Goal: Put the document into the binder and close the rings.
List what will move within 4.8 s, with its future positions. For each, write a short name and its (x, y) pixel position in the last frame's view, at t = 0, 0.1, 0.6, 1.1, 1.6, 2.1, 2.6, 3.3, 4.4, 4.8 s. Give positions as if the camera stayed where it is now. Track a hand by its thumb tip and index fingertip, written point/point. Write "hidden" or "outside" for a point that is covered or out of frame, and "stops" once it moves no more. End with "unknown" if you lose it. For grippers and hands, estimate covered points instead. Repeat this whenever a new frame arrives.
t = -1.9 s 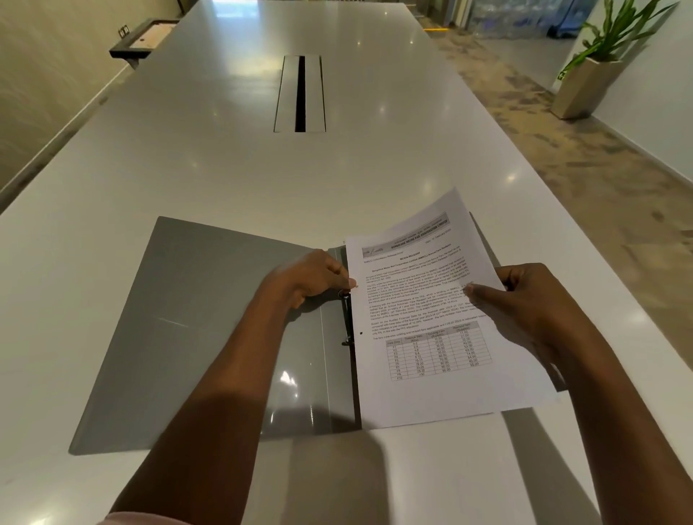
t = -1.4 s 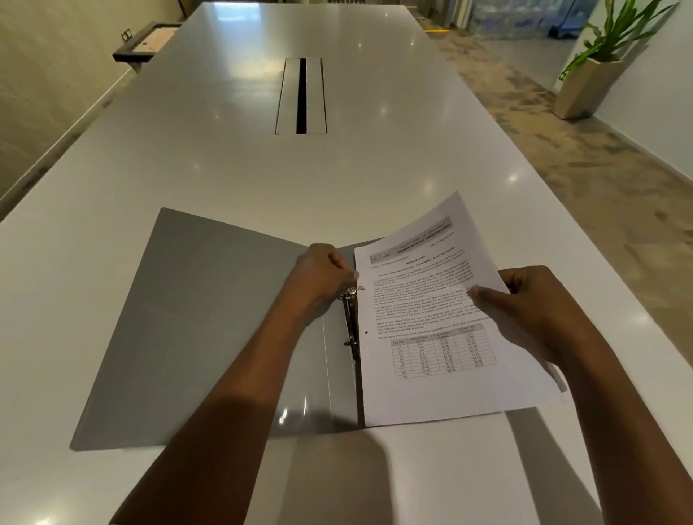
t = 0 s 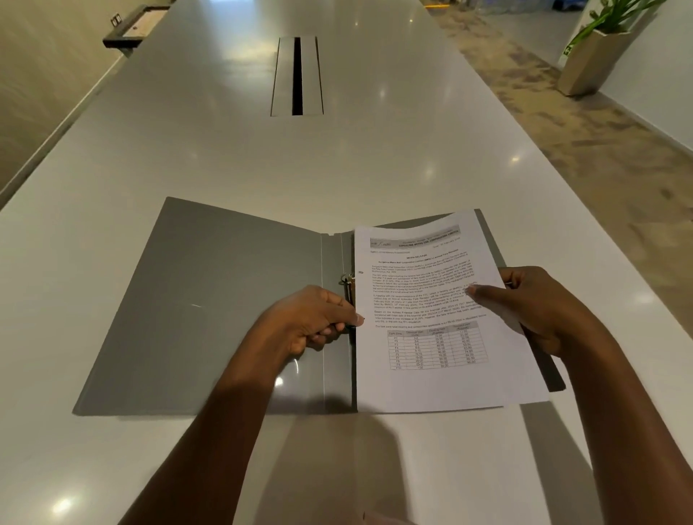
stack of printed white pages: (433, 312) (434, 313) (439, 323) (438, 326) (439, 321) (433, 319) (435, 321) (432, 314) (439, 324) (437, 325)
left hand: (357, 324)/(356, 329) (358, 327)/(357, 331) (358, 329)/(359, 335) (358, 302)/(356, 304) (368, 288)/(372, 292) (359, 281)/(359, 286) (363, 283)/(361, 291) (360, 276)/(365, 287) (369, 280)/(366, 288) (373, 300)/(368, 322)
right hand: (471, 287)/(464, 286) (472, 290)/(464, 288) (478, 307)/(470, 303) (475, 315)/(469, 313) (479, 310)/(470, 299) (474, 307)/(466, 293) (474, 308)/(467, 297) (474, 302)/(468, 292) (477, 312)/(470, 303) (474, 315)/(469, 306)

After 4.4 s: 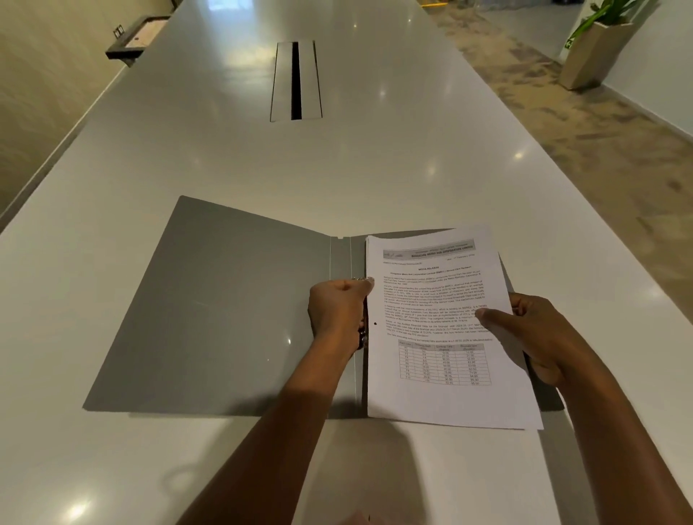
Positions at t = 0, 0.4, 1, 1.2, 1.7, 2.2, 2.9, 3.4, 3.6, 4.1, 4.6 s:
left hand: (370, 282)/(368, 291) (374, 302)/(370, 325) (372, 326)/(369, 330) (369, 324)/(367, 332) (365, 323)/(364, 329) (369, 329)/(369, 331) (376, 335)/(377, 323) (362, 328)/(372, 306) (375, 327)/(379, 307) (361, 313)/(365, 291) (361, 312)/(364, 289)
right hand: (479, 312)/(472, 303) (476, 315)/(471, 306) (478, 313)/(472, 304) (477, 313)/(470, 305) (477, 316)/(470, 307) (476, 317)/(469, 311) (479, 316)/(473, 308) (475, 315)/(471, 307) (473, 321)/(470, 314) (440, 316)/(456, 276) (389, 308)/(387, 263)

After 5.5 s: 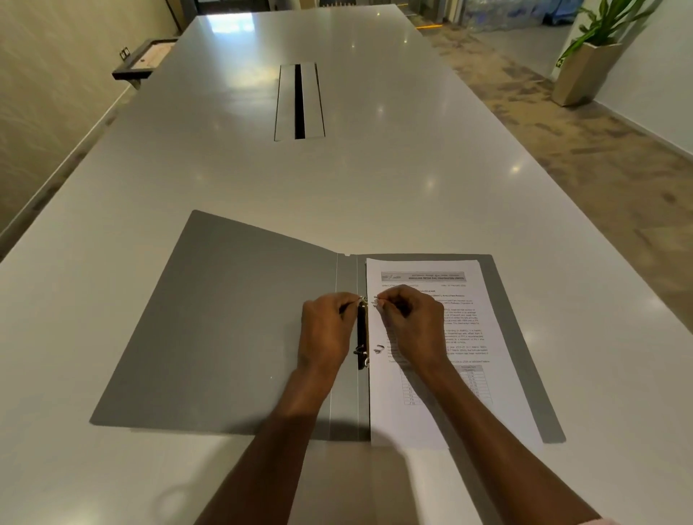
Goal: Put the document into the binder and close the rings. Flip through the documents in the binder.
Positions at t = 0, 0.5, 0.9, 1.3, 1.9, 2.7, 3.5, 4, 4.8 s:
gray ring binder: (343, 341) (344, 340) (346, 339) (356, 338) (363, 351) (353, 365) (355, 368) (353, 366) (364, 367)
stack of printed white pages: (440, 346) (440, 346) (440, 346) (450, 328) (450, 341) (440, 342) (440, 340) (440, 341) (403, 349)
left hand: (360, 299)/(364, 307) (362, 300)/(364, 313) (363, 294)/(364, 312) (356, 295)/(361, 315) (359, 321)/(376, 300) (365, 308)/(360, 333) (376, 321)/(362, 297) (374, 320)/(360, 295) (316, 319)/(317, 303)
right hand: (382, 302)/(378, 301) (380, 300)/(373, 305) (401, 307)/(398, 289) (423, 321)/(422, 302) (420, 350)/(418, 328) (470, 400)/(504, 368) (472, 419)/(539, 398) (464, 413)/(527, 382) (382, 455)/(392, 385)

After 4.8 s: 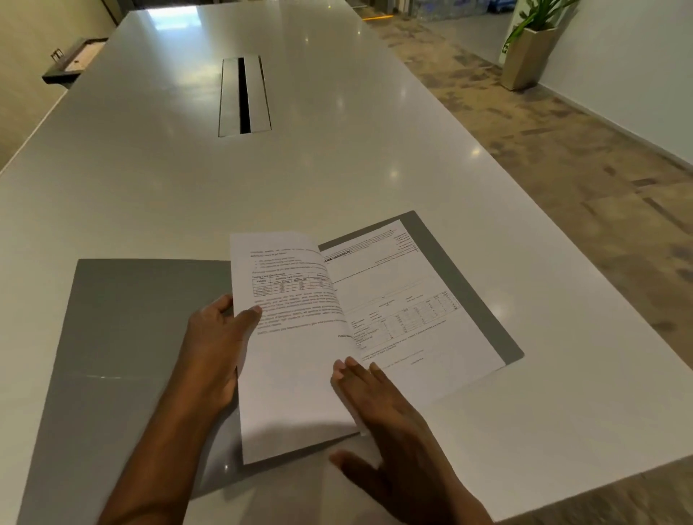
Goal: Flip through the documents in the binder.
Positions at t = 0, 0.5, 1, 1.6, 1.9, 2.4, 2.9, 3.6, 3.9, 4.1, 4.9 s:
stack of printed white pages: (349, 330) (341, 335) (341, 337) (339, 338) (343, 334) (334, 334) (336, 336) (342, 333) (338, 336) stops
left hand: (259, 310)/(260, 294) (241, 317)/(243, 300) (234, 323)/(236, 305) (230, 326)/(234, 308) (221, 321)/(230, 308) (224, 320)/(221, 303) (222, 321)/(219, 305) (212, 313)/(220, 305) (222, 316)/(223, 307) (223, 324)/(221, 309) (224, 323)/(223, 309)
right hand: (328, 433)/(337, 365) (417, 382)/(472, 362) (411, 384)/(471, 358) (417, 382)/(456, 335) (353, 420)/(376, 338) (327, 413)/(333, 349) (417, 388)/(479, 366) (358, 406)/(377, 335) (305, 453)/(291, 386) (358, 399)/(372, 339) (409, 389)/(449, 338)

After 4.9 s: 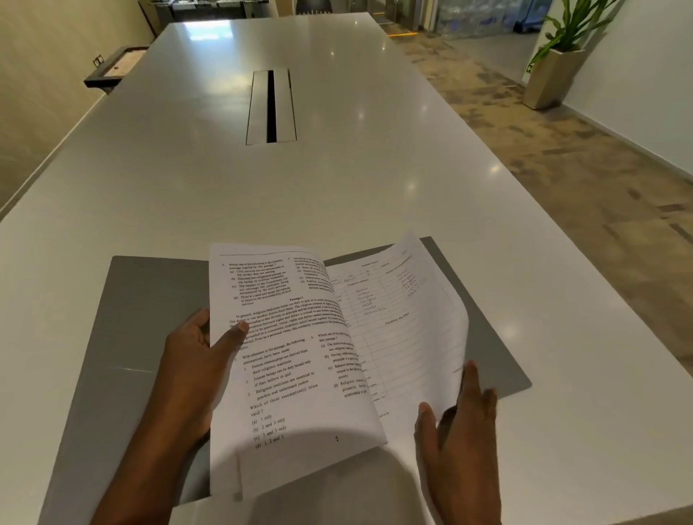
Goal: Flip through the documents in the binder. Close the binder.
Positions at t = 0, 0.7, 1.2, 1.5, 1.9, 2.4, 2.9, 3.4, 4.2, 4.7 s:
stack of printed white pages: (352, 349) (288, 356) (330, 337) (408, 332) (408, 333) (410, 335) (411, 331) (403, 331) stops
left hand: (244, 325)/(244, 312) (218, 299)/(239, 307) (296, 279)/(308, 267) (338, 252)/(351, 252) (334, 336)/(314, 293) (364, 380)/(336, 282) (351, 373)/(337, 279) (352, 368)/(334, 270) (362, 356)/(333, 272) (360, 360)/(341, 274)
right hand: (421, 405)/(464, 357) (311, 467)/(309, 416) (386, 269)/(364, 267) (410, 243)/(388, 269) (441, 304)/(436, 281) (444, 309)/(441, 282) (411, 290)/(412, 277) (332, 318)/(332, 317) (353, 325)/(347, 322) (349, 330)/(344, 328)

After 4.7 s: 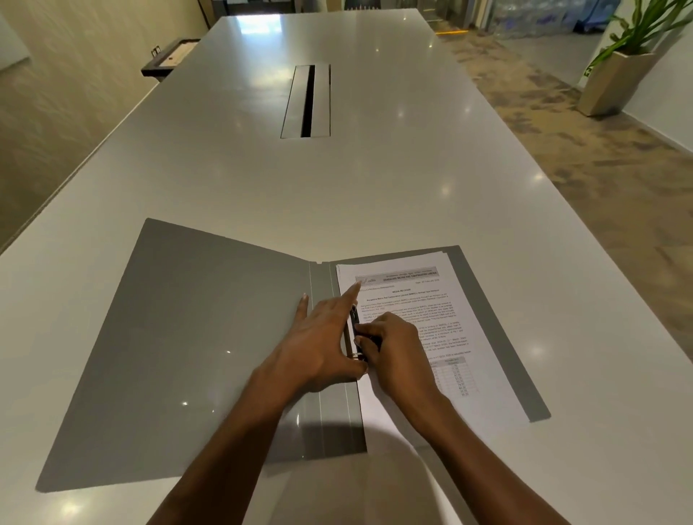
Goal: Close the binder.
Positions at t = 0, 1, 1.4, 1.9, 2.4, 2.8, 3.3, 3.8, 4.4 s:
gray ring binder: (326, 351) (316, 351) (316, 350) (301, 335) (347, 333) (387, 318) (384, 329) (385, 331) (369, 329)
left hand: (369, 364)/(358, 275) (356, 358)/(335, 276) (176, 265)/(93, 208) unknown
right hand: (361, 332)/(357, 329) (342, 352)/(341, 331) (344, 357)/(340, 333) (317, 352)/(317, 324) (377, 270)/(367, 240) (437, 244)/(438, 211) (426, 329)/(433, 302) (382, 347)/(393, 316) (366, 349)/(388, 317)

